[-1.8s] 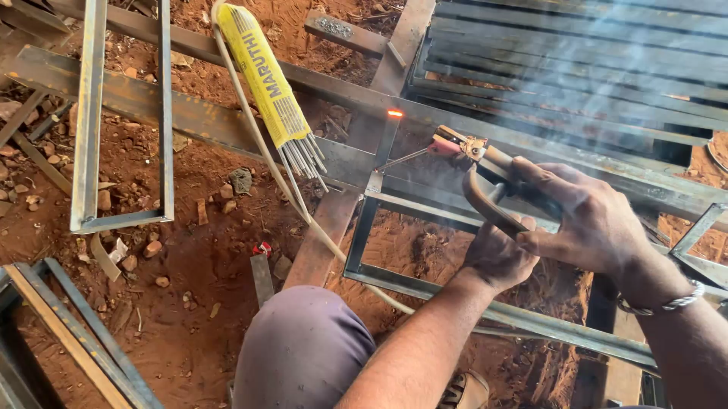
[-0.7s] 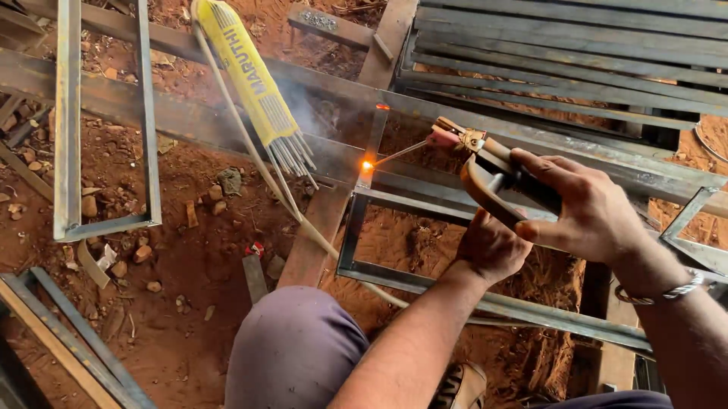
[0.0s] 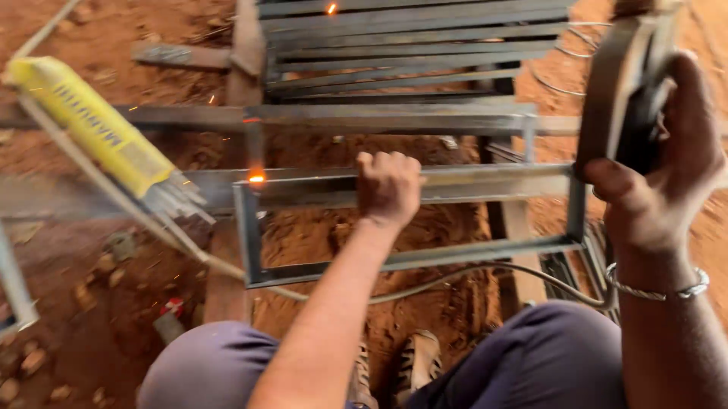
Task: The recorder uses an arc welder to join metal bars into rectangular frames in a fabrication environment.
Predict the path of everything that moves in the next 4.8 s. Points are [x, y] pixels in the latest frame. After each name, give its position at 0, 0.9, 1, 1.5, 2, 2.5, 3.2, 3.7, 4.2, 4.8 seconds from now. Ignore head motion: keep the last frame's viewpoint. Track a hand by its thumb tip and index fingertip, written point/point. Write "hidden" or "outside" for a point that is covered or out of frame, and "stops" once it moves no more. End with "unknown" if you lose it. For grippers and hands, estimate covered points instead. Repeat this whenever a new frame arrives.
welding electrode holder with cable: [628, 85] outside outside [631, 231] [619, 232] [613, 230] [619, 226] [625, 224] [659, 201] [409, 177]
rectangular angle-iron frame: [412, 224] [441, 199] [432, 194] stops
left hand: [424, 175]/[409, 174] [413, 198]/[401, 135] [402, 205]/[391, 144] [405, 217]/[379, 154] [409, 221]/[383, 156] [407, 213]/[383, 157] [408, 214]/[385, 156] [412, 211]/[385, 154] [415, 233]/[394, 154] [405, 301]/[393, 252]
right hand: [597, 164]/[665, 67] [725, 324]/outside [708, 317]/outside [596, 294]/[668, 242] [595, 294]/[651, 238] [590, 293]/[642, 236] [581, 287]/[652, 225] [584, 281]/[661, 230] [611, 260]/[710, 218] [407, 237]/[438, 159]

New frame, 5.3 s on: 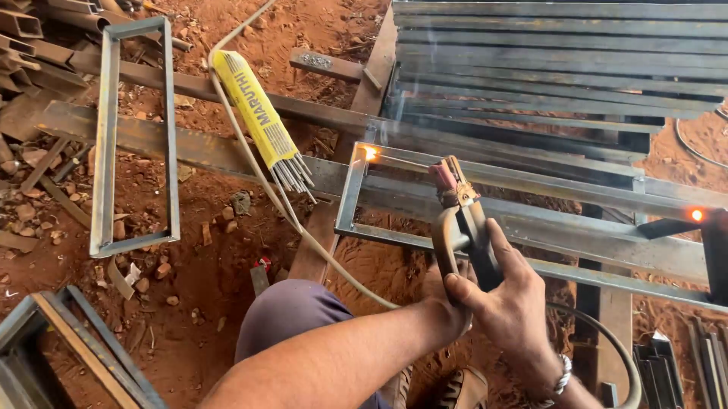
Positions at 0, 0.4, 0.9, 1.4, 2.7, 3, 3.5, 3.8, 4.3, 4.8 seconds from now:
welding electrode holder with cable: [465, 225] [459, 218] [459, 218] [461, 216] [474, 270] [471, 271] [468, 270] [462, 268] stops
left hand: [441, 248]/[470, 239] [449, 265]/[478, 254] [450, 259]/[480, 252] [452, 238]/[484, 234] [456, 270]/[465, 233] [448, 275]/[456, 239] [418, 261]/[425, 230] [420, 260]/[425, 228] [420, 262]/[422, 226] [442, 290]/[438, 235]
right hand: [447, 279]/[496, 223] [439, 276]/[487, 213] [439, 275]/[489, 214] [445, 269]/[489, 210] [483, 342]/[508, 259] [483, 338]/[503, 257] [489, 338]/[499, 255] [472, 331]/[491, 254] stops

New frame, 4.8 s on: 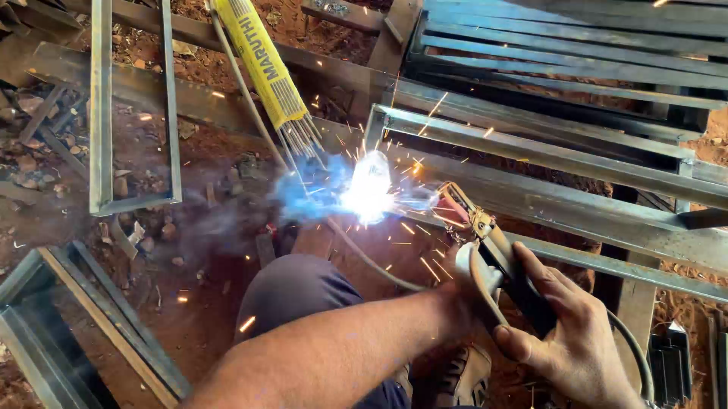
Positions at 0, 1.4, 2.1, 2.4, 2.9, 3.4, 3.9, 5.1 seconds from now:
welding electrode holder with cable: [493, 256] outside outside outside outside outside outside outside
rectangular angle-iron frame: [555, 202] [529, 223] [507, 238] [499, 237] [494, 242] stops
left hand: [460, 279]/[462, 222] [525, 292]/[528, 242] [496, 292]/[488, 280] [493, 288]/[485, 277] [486, 293]/[481, 280] stops
right hand: [499, 332]/[525, 248] outside outside outside outside outside outside outside

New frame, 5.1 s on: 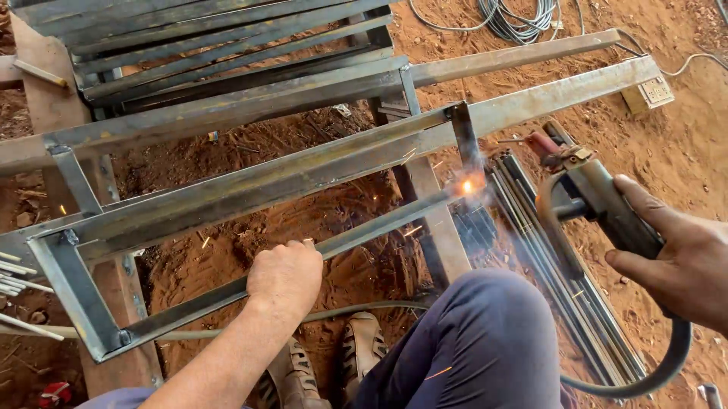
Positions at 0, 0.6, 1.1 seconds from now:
welding electrode holder with cable: [594, 197] [615, 236] [589, 283]
rectangular angle-iron frame: [271, 222] [272, 211] [275, 202]
left hand: [303, 266]/[297, 257] [294, 253]/[287, 247] [299, 249]/[282, 243]
right hand: [612, 260]/[625, 184] [622, 282]/[646, 236] [594, 311]/[597, 282]

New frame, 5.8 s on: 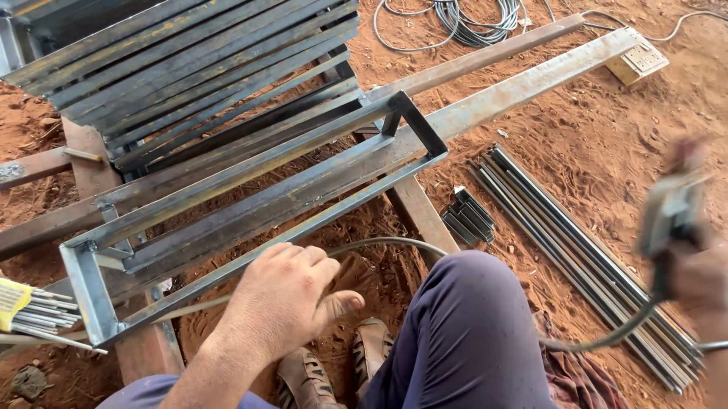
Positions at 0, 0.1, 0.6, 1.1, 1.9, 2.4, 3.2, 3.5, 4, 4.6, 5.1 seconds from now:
welding electrode holder with cable: hidden [609, 240] [533, 181] [496, 169] [619, 315] [618, 312] [570, 323] [562, 326] [560, 291] stops
rectangular angle-iron frame: [264, 216] [264, 216] [256, 219] [251, 215] [263, 213] [266, 211] [269, 214] [264, 216] [266, 219] [279, 239] [280, 239]
left hand: [364, 297]/[328, 279] [351, 287]/[318, 273] [297, 257]/[268, 233] [293, 253]/[274, 251] [299, 249]/[272, 253] [295, 246]/[268, 251] [299, 248]/[272, 254] [302, 248]/[281, 249] [310, 248]/[289, 255] [324, 278]/[304, 271] [324, 281]/[305, 270]

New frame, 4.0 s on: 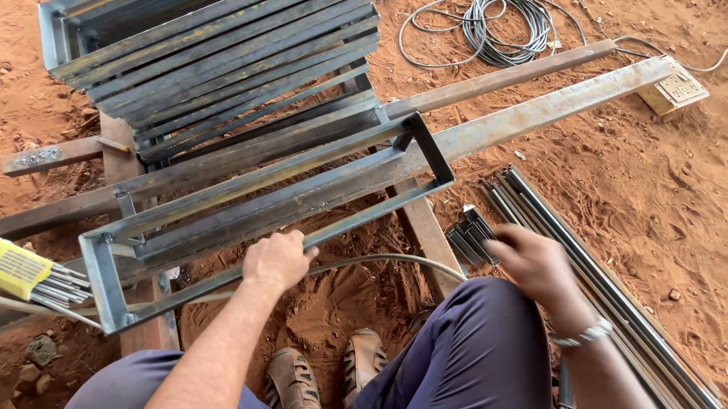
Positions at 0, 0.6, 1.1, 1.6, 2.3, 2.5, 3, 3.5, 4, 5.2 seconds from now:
rectangular angle-iron frame: [275, 217] [287, 238] [288, 238] [290, 238] [319, 230] [324, 228] [322, 230] [330, 232] [316, 229] [294, 238]
left hand: [316, 249]/[296, 254] [328, 279]/[309, 271] [328, 282]/[310, 270] [330, 284]/[313, 272] [345, 281]/[331, 271] [345, 285]/[330, 277] [344, 287]/[331, 279] [344, 285]/[334, 277] [343, 281]/[332, 275] [380, 270]/[388, 242]
right hand: [489, 246]/[491, 236] [379, 322]/[396, 305] [376, 322]/[386, 301] [374, 283]/[390, 281] [401, 289]/[408, 280] [415, 271]/[426, 267] [438, 267]/[463, 264] [432, 252]/[429, 249] [361, 272]/[344, 243] [364, 287]/[375, 254]

